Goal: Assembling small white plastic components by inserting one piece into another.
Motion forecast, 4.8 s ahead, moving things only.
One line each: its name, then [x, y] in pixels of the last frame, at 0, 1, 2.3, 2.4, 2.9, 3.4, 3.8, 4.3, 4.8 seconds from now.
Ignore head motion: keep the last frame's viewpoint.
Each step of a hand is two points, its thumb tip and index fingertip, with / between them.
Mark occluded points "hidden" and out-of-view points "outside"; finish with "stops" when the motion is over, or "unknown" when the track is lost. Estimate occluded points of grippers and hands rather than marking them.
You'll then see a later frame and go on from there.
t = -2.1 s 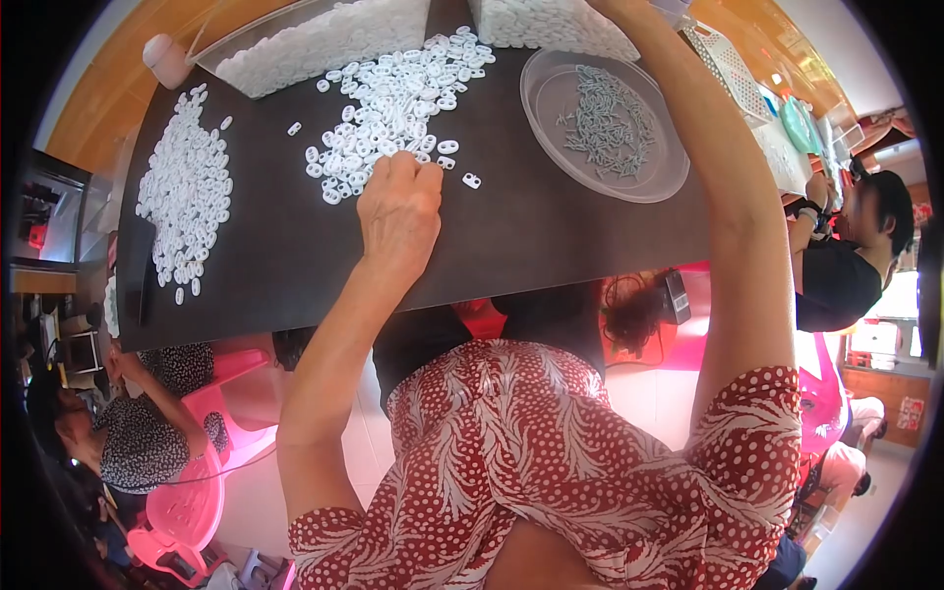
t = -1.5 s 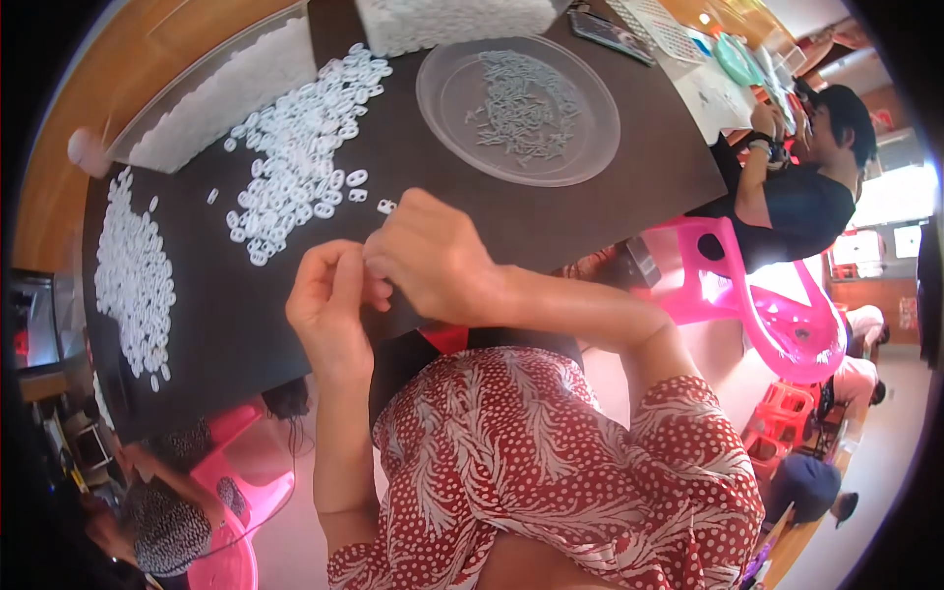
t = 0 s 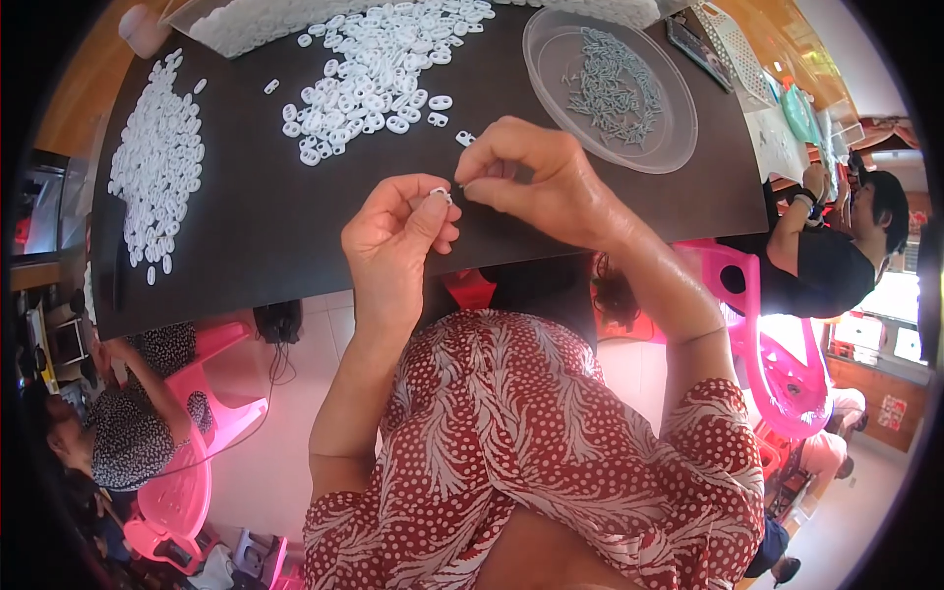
white plastic two-hole insert: [441, 195] [433, 214] [400, 195] [401, 194] [401, 192] [408, 203] [407, 206] [406, 203] [416, 206]
white oval plastic shell: [440, 102] [440, 102] [443, 100] [444, 98] [432, 149] [423, 176] [418, 182] [412, 192] [414, 193]
small metal spring: [460, 186] [441, 211] [414, 189] [413, 188] [415, 186] [416, 192] [412, 197] hidden hidden
left hand: [438, 192]/[444, 187] [436, 214]/[437, 207] [396, 194]/[402, 184] [397, 195]/[403, 185] [400, 196]/[400, 176] [405, 202]/[408, 189] [404, 205]/[406, 191] [407, 207]/[400, 175] [400, 204]/[398, 176]
right hand: [478, 185]/[474, 171] [448, 217]/[446, 203] [457, 96]/[449, 84] [453, 95]/[445, 87] [443, 144]/[436, 143] [437, 173]/[427, 166] [433, 179]/[424, 175] [430, 201]/[418, 184] [433, 216]/[415, 185]

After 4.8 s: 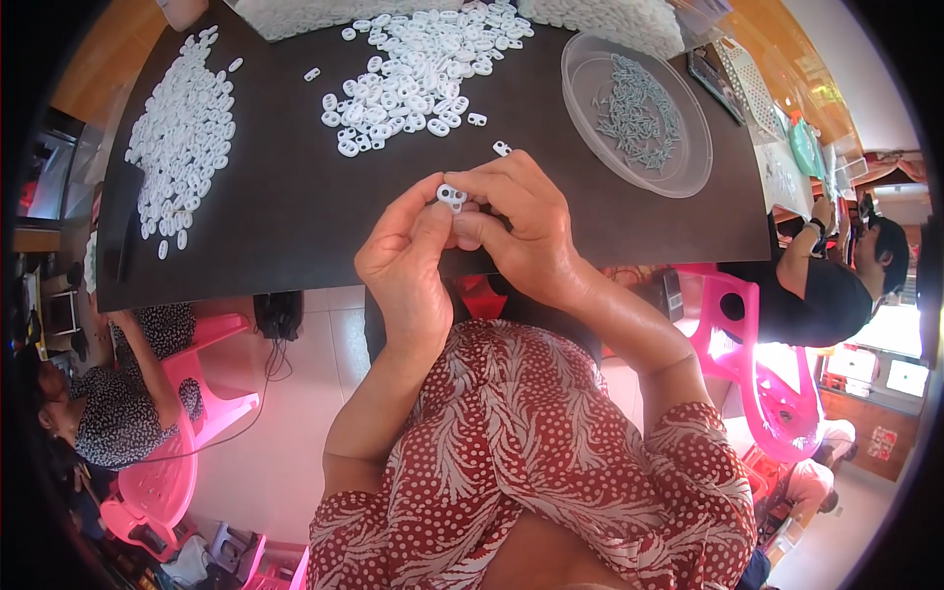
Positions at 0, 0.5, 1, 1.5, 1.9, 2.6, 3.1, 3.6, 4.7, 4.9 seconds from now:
white plastic two-hole insert: [453, 206] [455, 215] [454, 223] [451, 227] [447, 229] [449, 251] [453, 245] hidden hidden hidden
white oval plastic shell: [451, 195] [454, 203] [454, 210] [449, 216] [446, 217] [449, 242] [455, 238] hidden hidden hidden
white plastic two-hole insert: [501, 149] [501, 149] [501, 149] [501, 149] [501, 149] [501, 149] [501, 149] hidden hidden [504, 215]
left hand: [439, 203]/[437, 176] [441, 212]/[439, 187] [446, 221]/[439, 188] [435, 229]/[433, 202] [427, 232]/[430, 205] [436, 266]/[435, 226] [435, 253]/[437, 215] [493, 161]/[517, 142] [493, 209]/[488, 198] [498, 213]/[493, 203]
right hand: [468, 218]/[456, 186] [467, 223]/[461, 188] [463, 232]/[462, 199] [454, 234]/[457, 198] [452, 238]/[457, 203] [441, 266]/[458, 220] [448, 244]/[461, 218] outside [589, 99]/[591, 93] [578, 96]/[585, 95]

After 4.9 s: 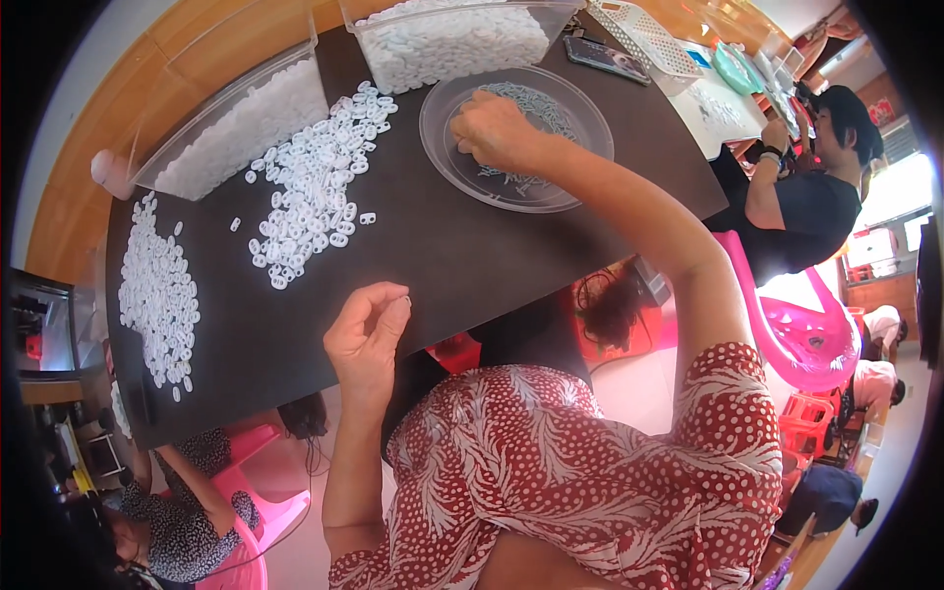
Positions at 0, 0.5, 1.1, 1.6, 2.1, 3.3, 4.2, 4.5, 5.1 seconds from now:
white plastic two-hole insert: [406, 299] [404, 305] [391, 299] [388, 301] [387, 310] [376, 311] [329, 317] [329, 319] [345, 316]
white oval plastic shell: [338, 239] [338, 239] [338, 239] [338, 239] [338, 239] [338, 239] [346, 252] [352, 262] [362, 278]
small metal spring: hidden hidden hidden hidden [403, 299] [384, 304] [341, 306] [341, 308] [352, 301]
left hand: [404, 298]/[400, 289] [401, 301]/[396, 289] [380, 295]/[384, 288] [392, 301]/[387, 278] [393, 314]/[385, 291] [379, 312]/[372, 294] [335, 318]/[326, 298] [336, 319]/[328, 300] [347, 314]/[344, 299]
right hand: [465, 143]/[470, 139] [469, 138]/[474, 138] [474, 134]/[481, 129] [422, 283]/[412, 278] [414, 300]/[405, 283] [395, 305]/[389, 295] [365, 240]/[351, 242] [366, 244]/[351, 249] [373, 274]/[369, 268]

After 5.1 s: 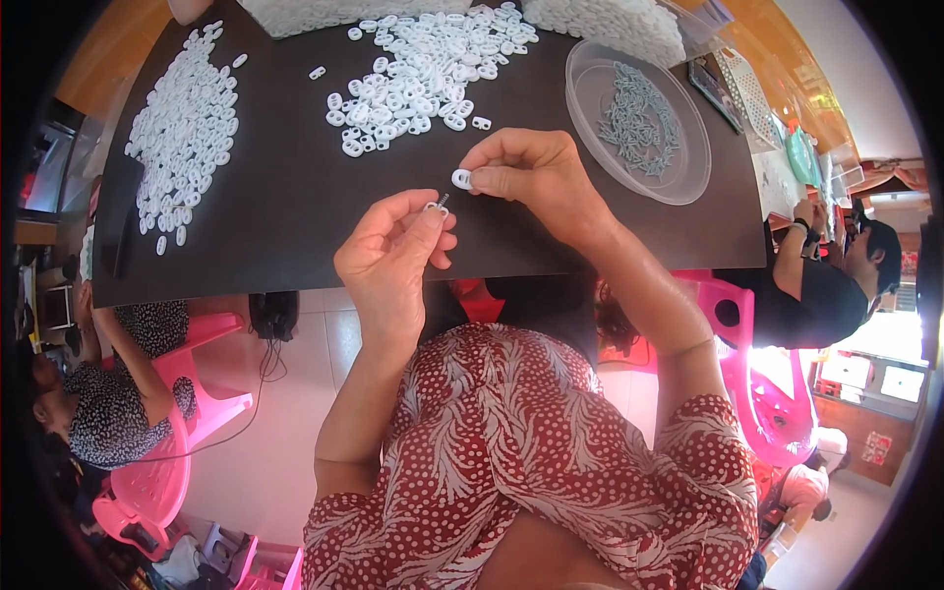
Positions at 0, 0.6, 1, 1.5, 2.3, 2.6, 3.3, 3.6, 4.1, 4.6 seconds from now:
white plastic two-hole insert: [435, 209] [441, 213] [438, 214] [437, 212] [446, 218] [454, 221] [464, 227] [468, 237] [470, 240] [472, 249]
white oval plastic shell: [463, 178] [454, 189] [448, 193] [441, 199] [445, 205] [459, 208] [466, 216] [471, 225] [470, 226] [475, 240]
left hand: [434, 208]/[432, 192] [442, 214]/[431, 189] [439, 215]/[428, 190] [437, 213]/[429, 187] [433, 213]/[434, 188] [439, 217]/[439, 192] [447, 221]/[453, 195] [448, 234]/[452, 207] [442, 237]/[453, 212] [453, 260]/[458, 229]

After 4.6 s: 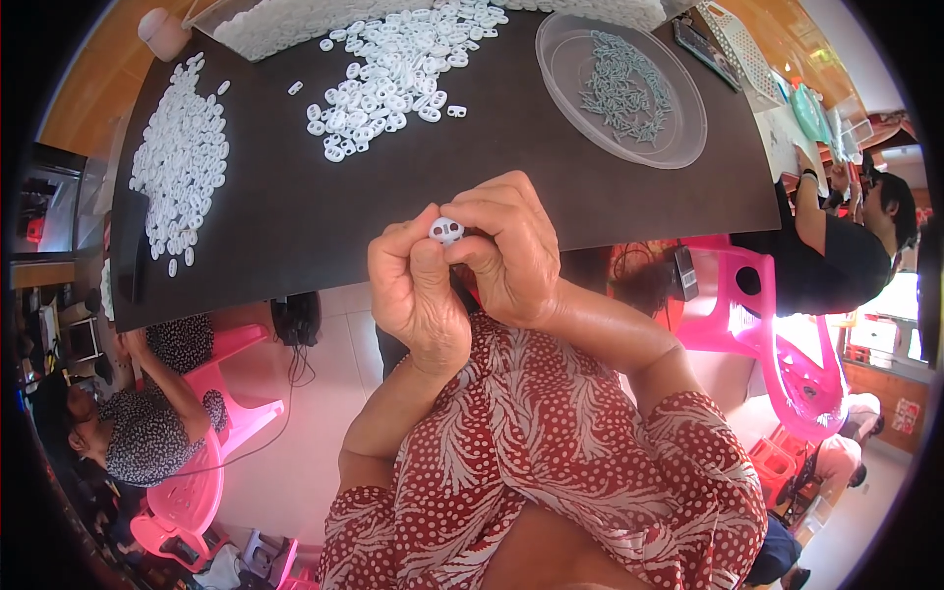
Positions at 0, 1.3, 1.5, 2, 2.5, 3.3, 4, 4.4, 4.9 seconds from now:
white plastic two-hole insert: [456, 111] hidden hidden hidden hidden hidden hidden [460, 196] [457, 215]
small metal spring: hidden hidden hidden hidden hidden hidden hidden [501, 170] [472, 215]
left hand: [427, 251]/[432, 220] [467, 131]/[470, 131] [463, 125]/[472, 123] [467, 179]/[469, 168] [482, 217]/[478, 209] [485, 225]/[472, 216] [472, 221]/[463, 216] [458, 197]/[458, 189] [459, 213]/[459, 205]
right hand: [436, 247]/[453, 209] outside outside [597, 87]/[597, 85] [589, 99]/[587, 92] [579, 73]/[582, 69] [570, 61]/[573, 62] [518, 177]/[520, 164] [484, 218]/[482, 206]

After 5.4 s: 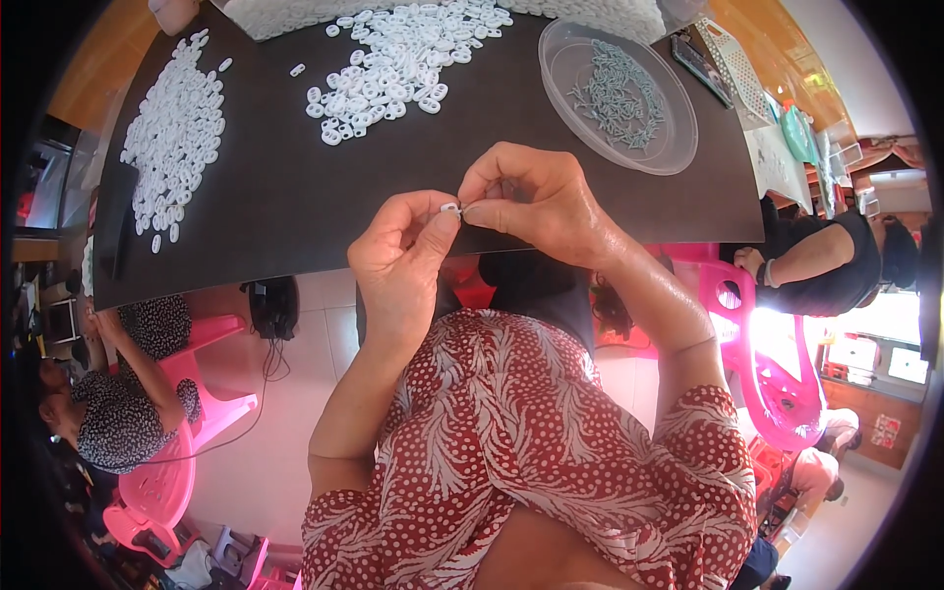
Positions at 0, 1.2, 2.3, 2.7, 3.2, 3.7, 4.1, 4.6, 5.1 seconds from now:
white plastic two-hole insert: [450, 209] [440, 201] [413, 195] [414, 189] [410, 186] [426, 190] stops
white oval plastic shell: [429, 105] [429, 105] [433, 119] [431, 120] [438, 150] [438, 163] [434, 171] [432, 176] [428, 185]
small metal spring: [462, 211] [449, 202] [426, 189] [426, 183] [422, 178] [434, 180] [432, 186] [429, 188] hidden
left hand: [455, 212]/[453, 204] [440, 204]/[441, 193] [411, 194]/[412, 185] [414, 192]/[413, 176] [412, 190]/[409, 173] [425, 191]/[424, 178] [427, 196]/[426, 184] [426, 197]/[422, 179] [429, 196]/[418, 172]
right hand: [471, 214]/[472, 200] [457, 201]/[463, 194] [450, 115]/[450, 113] [445, 122]/[449, 116] [449, 153]/[445, 143] [452, 166]/[442, 154] [449, 174]/[438, 162] [448, 177]/[435, 166] [444, 184]/[431, 175]

